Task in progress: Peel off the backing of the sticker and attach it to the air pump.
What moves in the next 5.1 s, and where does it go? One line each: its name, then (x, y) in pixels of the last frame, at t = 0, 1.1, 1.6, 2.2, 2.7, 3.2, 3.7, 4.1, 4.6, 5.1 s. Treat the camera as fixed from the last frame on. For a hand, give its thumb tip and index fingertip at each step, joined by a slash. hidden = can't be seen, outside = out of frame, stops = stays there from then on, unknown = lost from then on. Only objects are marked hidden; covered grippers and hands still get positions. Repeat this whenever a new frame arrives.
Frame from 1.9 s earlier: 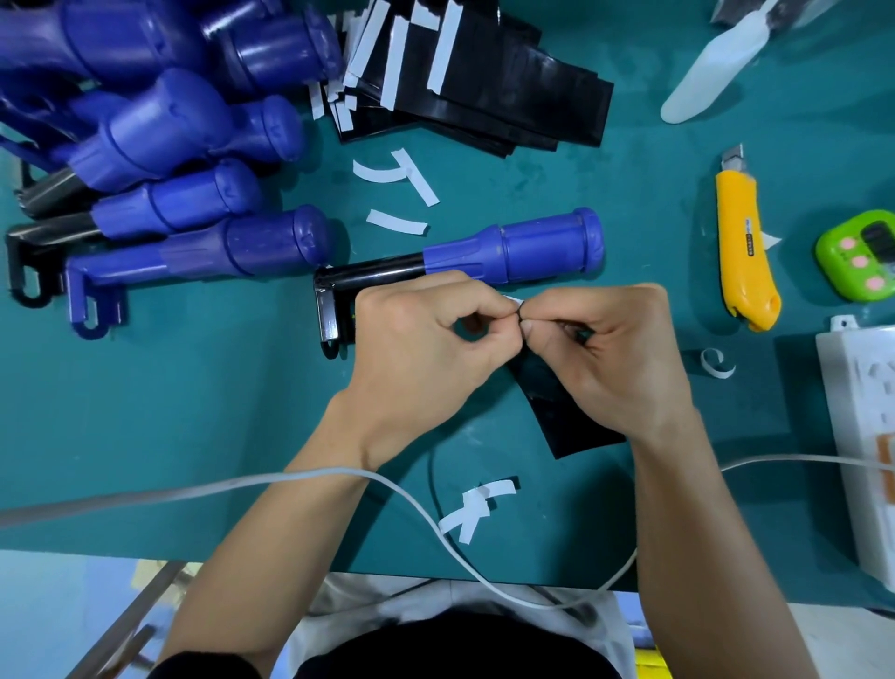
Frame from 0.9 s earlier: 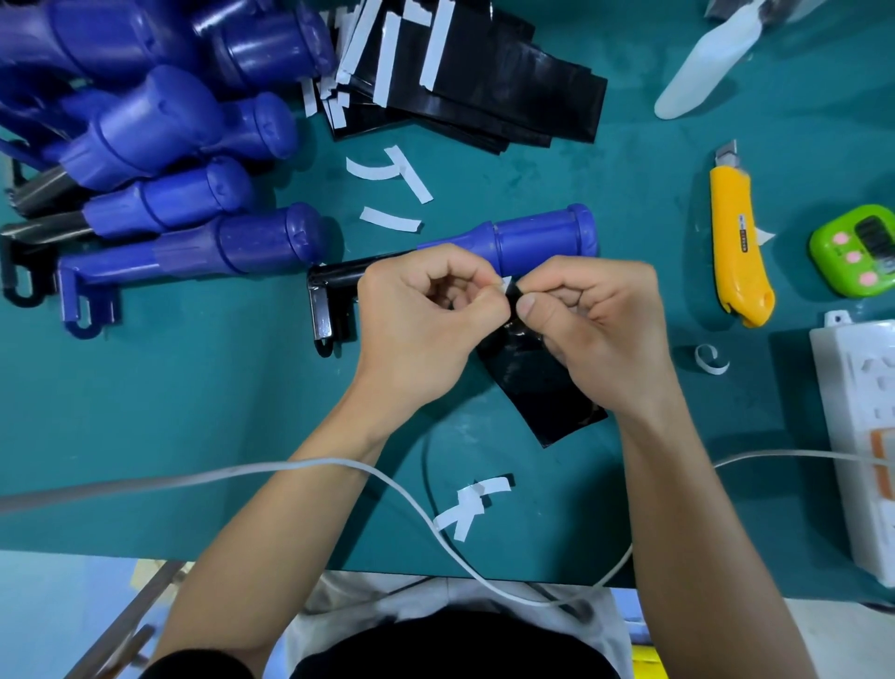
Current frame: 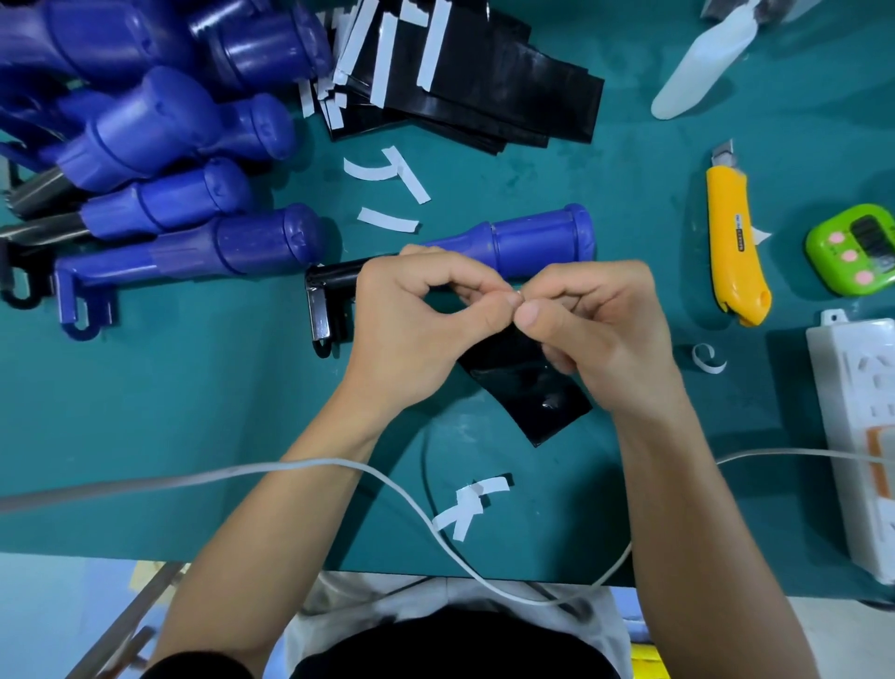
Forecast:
black ProTaper sticker: (524, 375) (521, 371) (519, 370) (522, 370) (520, 374) (520, 371) (520, 371) (525, 356) (521, 332) (510, 314)
white backing strip: (517, 293) (529, 266) (544, 265) (551, 264) (559, 262) (555, 263) (570, 255) (554, 267) (623, 251) (772, 281)
left hand: (511, 292)/(507, 295) (515, 313)/(516, 285) (516, 309)/(515, 283) (513, 303)/(520, 272) (516, 305)/(525, 277) (512, 297)/(527, 275) (515, 299)/(528, 283) (503, 298)/(523, 283) (485, 293)/(494, 284) (481, 278)/(482, 270)
right hand: (508, 301)/(515, 321) (543, 291)/(543, 288) (550, 285)/(541, 302) (554, 283)/(549, 297) (558, 290)/(542, 307) (558, 277)/(545, 300) (558, 288)/(542, 302) (556, 300)/(545, 304) (658, 260)/(668, 235) (530, 273)/(541, 264)

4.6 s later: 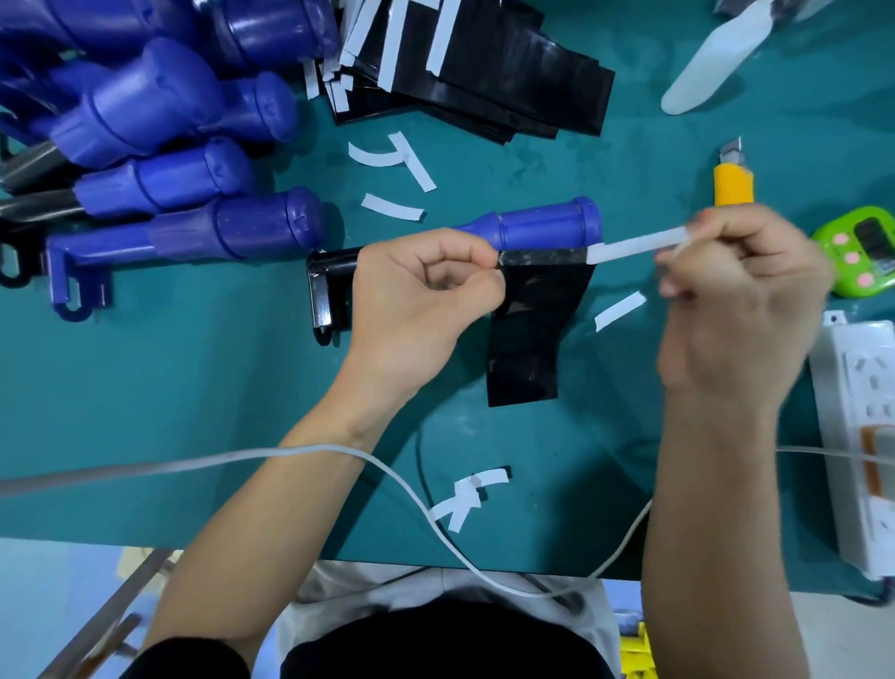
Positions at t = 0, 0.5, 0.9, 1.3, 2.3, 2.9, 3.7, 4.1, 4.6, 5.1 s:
black ProTaper sticker: (529, 325) (519, 306) (643, 249) (660, 294) (549, 311) (550, 312) (542, 312) (542, 318) (543, 326) (544, 329)
blue and black air pump: (473, 231) (473, 231) (473, 231) (467, 251) (459, 248) (460, 249) (461, 249) (461, 253) (470, 257) (471, 275)
white backing strip: (638, 245) (792, 279) stops
left hand: (493, 284)/(504, 275) (489, 269)/(492, 260) (486, 252)/(498, 234) (492, 283)/(471, 219) (484, 276)/(466, 222) (485, 276)/(467, 223) (481, 277)/(468, 226) (482, 281)/(470, 232) (527, 230)/(504, 222) (501, 247)/(502, 234)
right hand: (669, 256)/(682, 231) (541, 265)/(551, 257) (661, 234)/(660, 245) (668, 220)/(676, 268) (574, 249)/(559, 277) (570, 249)/(574, 293) (572, 250)/(588, 307) (569, 233)/(576, 203) (565, 242)/(571, 223) (578, 264)/(568, 230)

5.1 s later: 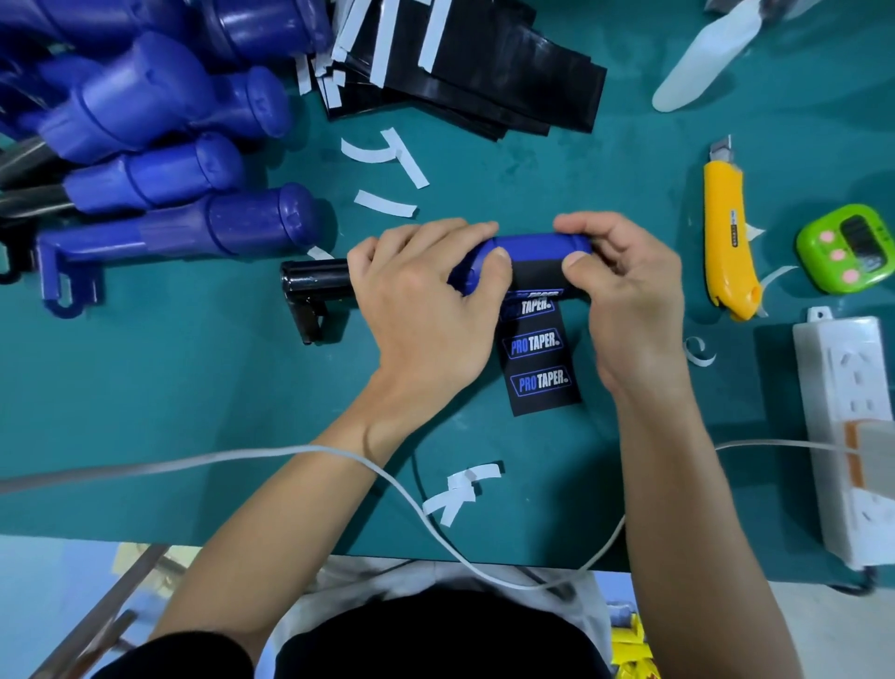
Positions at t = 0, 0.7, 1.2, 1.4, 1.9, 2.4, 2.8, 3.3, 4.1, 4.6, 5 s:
black ProTaper sticker: (536, 325) (534, 331) (525, 313) (526, 281) (548, 247) (634, 231) (482, 238) (484, 252) (486, 247) (478, 259) (471, 260)
blue and black air pump: (461, 270) (464, 271) (457, 260) (444, 245) (458, 265) (581, 312) (557, 263) (556, 271) (557, 275) (543, 263) (547, 261)
left hand: (493, 243)/(493, 231) (506, 245)/(489, 232) (482, 293)/(464, 235) (478, 273)/(455, 212) (505, 293)/(496, 239) (577, 277)/(591, 335) (492, 293)/(497, 163) (435, 278)/(468, 198) (466, 278)/(444, 282) (466, 277)/(437, 291) (456, 281)/(431, 294)
right hand: (569, 260)/(558, 226) (571, 247)/(548, 227) (568, 244)/(622, 214) (526, 275)/(558, 242) (567, 255)/(589, 217) (634, 201)/(586, 221) (458, 267)/(487, 188) (519, 315)/(561, 225) (531, 292)/(547, 247) (524, 283)/(521, 242) (484, 291)/(516, 245)

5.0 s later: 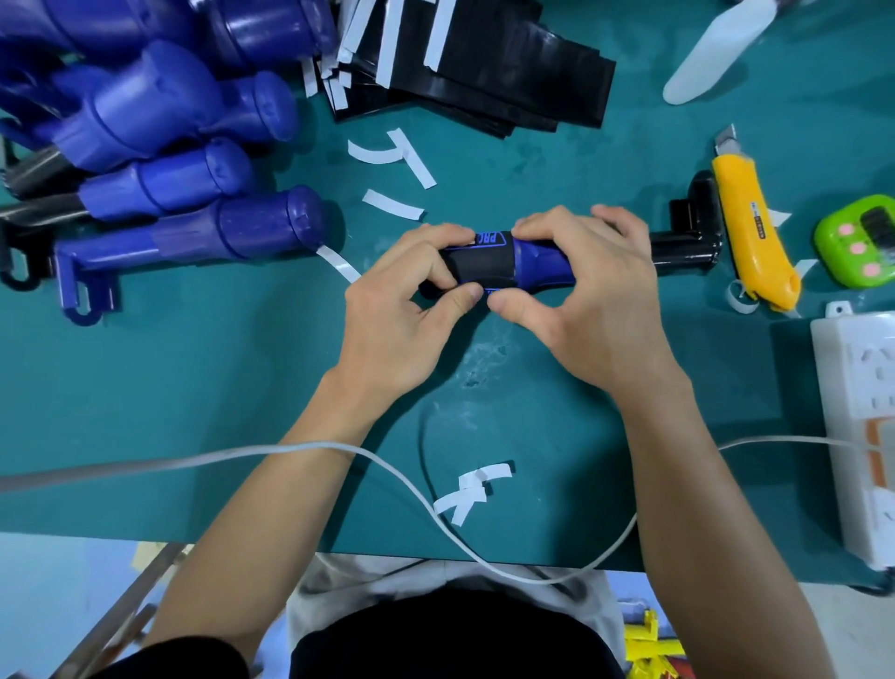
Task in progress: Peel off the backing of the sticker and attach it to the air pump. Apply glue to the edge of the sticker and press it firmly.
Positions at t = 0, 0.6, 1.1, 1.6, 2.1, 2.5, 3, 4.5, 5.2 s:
translucent white glue bottle: (717, 52) (717, 52) (717, 52) (717, 52) (717, 52) (717, 52) (717, 52) (685, 211) (672, 252)
left hand: (465, 283)/(440, 297) (468, 278)/(450, 278) (445, 290)/(463, 246) (477, 288)/(476, 232) (459, 283)/(480, 234) (474, 304)/(478, 231) unknown
right hand: (493, 293)/(525, 246) (514, 267)/(528, 244) (516, 271)/(531, 249) (503, 268)/(530, 248) (519, 266)/(530, 247) (519, 265)/(525, 243) unknown

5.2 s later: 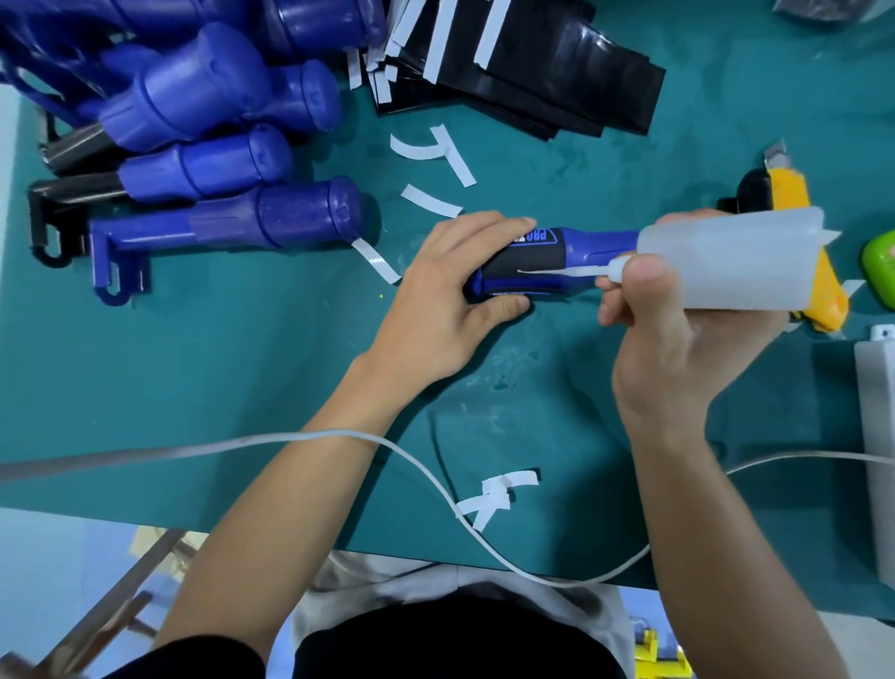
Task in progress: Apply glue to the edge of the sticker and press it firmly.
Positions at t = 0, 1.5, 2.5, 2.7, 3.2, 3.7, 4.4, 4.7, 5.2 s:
translucent white glue bottle: (727, 260) (634, 282) (635, 282) (634, 284) (643, 280) (645, 278) (655, 276) (656, 273) (673, 268)
right hand: (644, 228)/(638, 268) (571, 265)/(569, 274) (568, 267)/(564, 276) (563, 273)/(566, 277) (572, 270)/(568, 277) (578, 264)/(574, 272) (586, 262)/(577, 270) (587, 260)/(578, 274) (605, 247)/(595, 274)

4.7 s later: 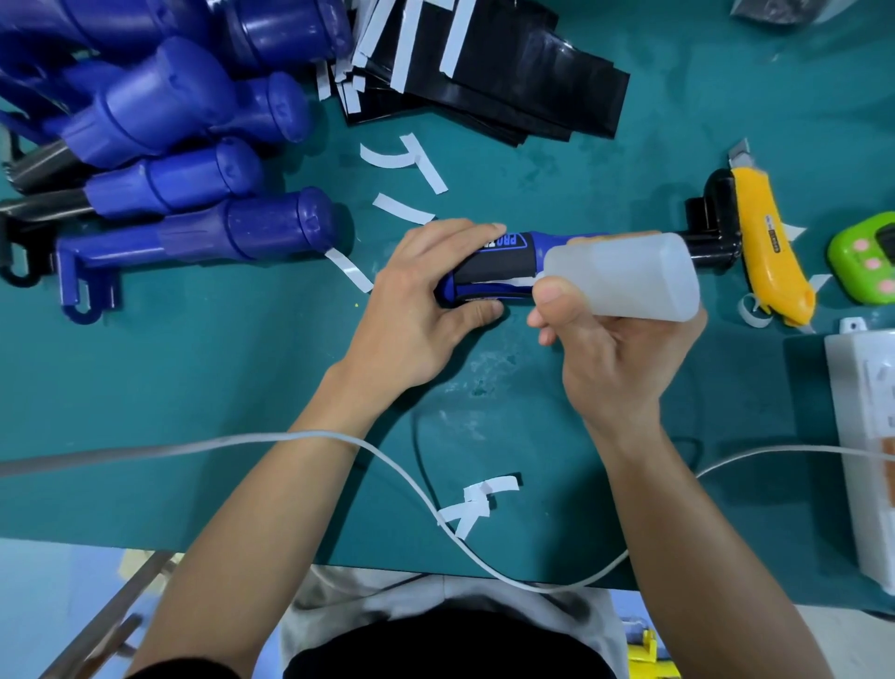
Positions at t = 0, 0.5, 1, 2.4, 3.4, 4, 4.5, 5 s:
translucent white glue bottle: (621, 276) (634, 271) (641, 267) (679, 252) (697, 246) (706, 244) (699, 244) (692, 247)
right hand: (553, 265)/(548, 279) (568, 252)/(561, 278) (576, 249)/(565, 282) (607, 235)/(594, 273) (616, 232)/(611, 272) (624, 225)/(628, 260) (617, 232)/(620, 270) (614, 236)/(612, 273)

